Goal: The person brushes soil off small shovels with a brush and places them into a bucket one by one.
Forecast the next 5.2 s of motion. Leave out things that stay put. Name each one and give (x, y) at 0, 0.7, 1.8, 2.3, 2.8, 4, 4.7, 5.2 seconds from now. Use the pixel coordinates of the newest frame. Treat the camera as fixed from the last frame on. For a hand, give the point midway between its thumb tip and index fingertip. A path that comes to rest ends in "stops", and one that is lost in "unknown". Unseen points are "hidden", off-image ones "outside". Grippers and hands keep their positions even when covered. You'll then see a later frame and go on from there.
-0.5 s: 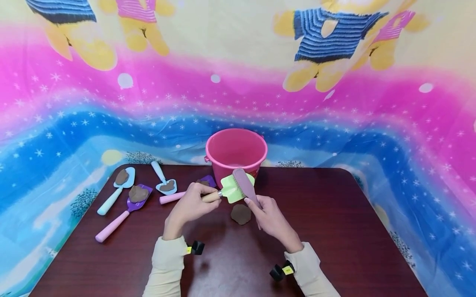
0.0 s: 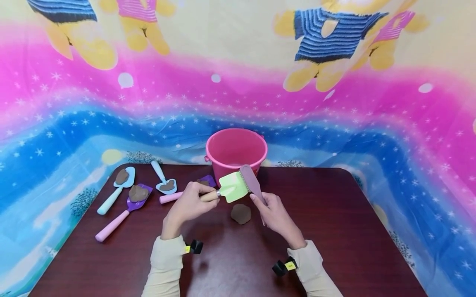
green shovel with wooden handle: (225, 191) (226, 191) (219, 182) (227, 171) (221, 158) (230, 151) (230, 157) hidden
mauve cleaning brush: (253, 185) (260, 182) (275, 182) (277, 190) (274, 192) stops
left hand: (220, 203) (220, 201) (219, 193) (225, 179) (220, 165) (225, 155) (229, 159) (228, 159)
right hand: (255, 204) (262, 200) (279, 199) (282, 206) (280, 208) stops

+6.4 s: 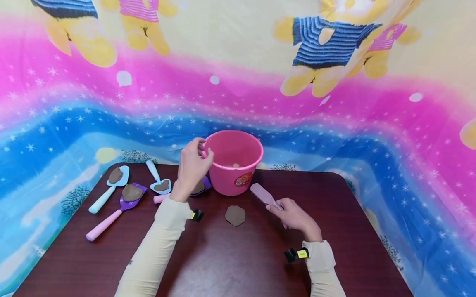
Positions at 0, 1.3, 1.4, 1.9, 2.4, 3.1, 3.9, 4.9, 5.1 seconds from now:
mauve cleaning brush: (266, 197) (264, 198) (265, 199) (265, 198) (261, 199) (250, 195) (236, 191) stops
purple square shovel with pink handle: (195, 190) (186, 193) (187, 193) (186, 198) (190, 203) (205, 201) (215, 199) stops
left hand: (211, 146) (184, 199) (184, 199) (182, 207) (186, 209) (203, 209) (216, 203) stops
right hand: (271, 213) (270, 215) (270, 215) (271, 215) (268, 216) (256, 212) (240, 210) (235, 209) (235, 207)

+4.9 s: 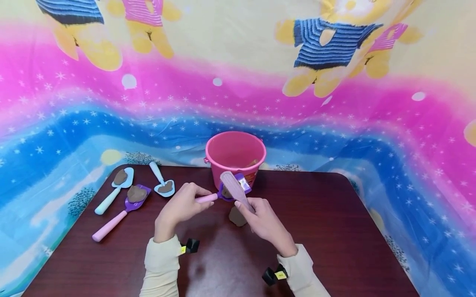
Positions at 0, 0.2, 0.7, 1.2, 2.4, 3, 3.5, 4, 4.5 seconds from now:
mauve cleaning brush: (237, 191) (237, 189) (234, 188) (230, 195) (234, 195) (237, 194) (240, 193) (250, 190) (251, 190)
purple square shovel with pink handle: (218, 196) (219, 196) (220, 194) (218, 195) (216, 198) (214, 200) (213, 201) (209, 200) (208, 200)
left hand: (218, 203) (219, 202) (219, 201) (218, 200) (216, 204) (214, 205) (212, 206) (210, 205) (208, 204)
right hand: (239, 209) (239, 207) (236, 208) (234, 213) (238, 213) (241, 211) (245, 209) (254, 207) (256, 206)

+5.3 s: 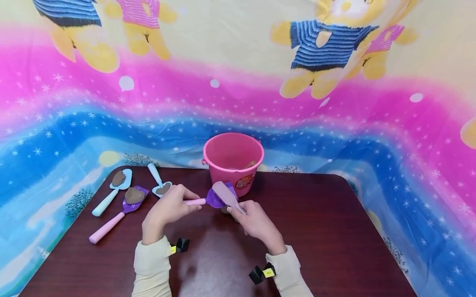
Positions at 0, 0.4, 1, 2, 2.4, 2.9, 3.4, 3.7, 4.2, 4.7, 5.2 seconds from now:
mauve cleaning brush: (228, 197) (223, 200) (231, 196) (247, 191) (243, 190) (229, 194) (226, 197) (227, 196) (239, 193) (248, 192) (250, 191)
right hand: (234, 216) (229, 219) (237, 215) (252, 209) (247, 208) (234, 215) (230, 217) (233, 216) (244, 211) (253, 209) (255, 209)

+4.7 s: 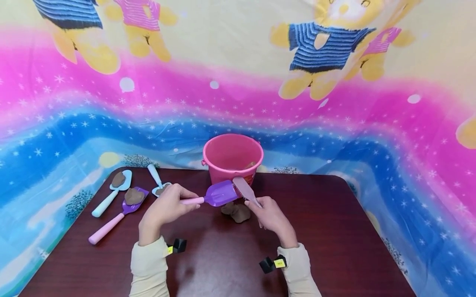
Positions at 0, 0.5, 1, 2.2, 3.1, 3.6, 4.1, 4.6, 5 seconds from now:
mauve cleaning brush: (247, 192) (249, 192) (247, 192) (244, 188) (244, 185) (244, 184) (236, 185) (236, 185) (244, 182)
purple square shovel with pink handle: (205, 199) (207, 200) (208, 208) (214, 201) (215, 196) (215, 193) (215, 189) stops
left hand: (205, 204) (206, 207) (204, 217) (212, 211) (211, 207) (214, 203) (214, 197) stops
right hand: (252, 209) (254, 209) (252, 209) (247, 207) (247, 204) (246, 202) (237, 205) (238, 204) (246, 203)

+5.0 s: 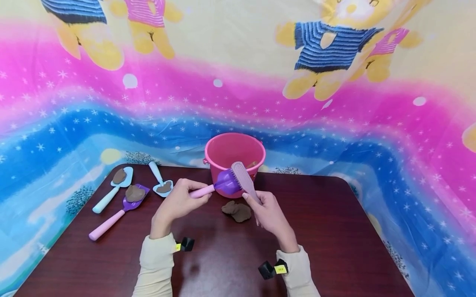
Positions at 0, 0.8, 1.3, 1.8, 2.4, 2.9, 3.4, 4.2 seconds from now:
mauve cleaning brush: (246, 181) (256, 179) (257, 176) (241, 181) (231, 185) (239, 184) (246, 182) (252, 180)
right hand: (247, 202) (258, 199) (259, 197) (244, 203) (231, 206) (240, 204) (248, 202) (253, 200)

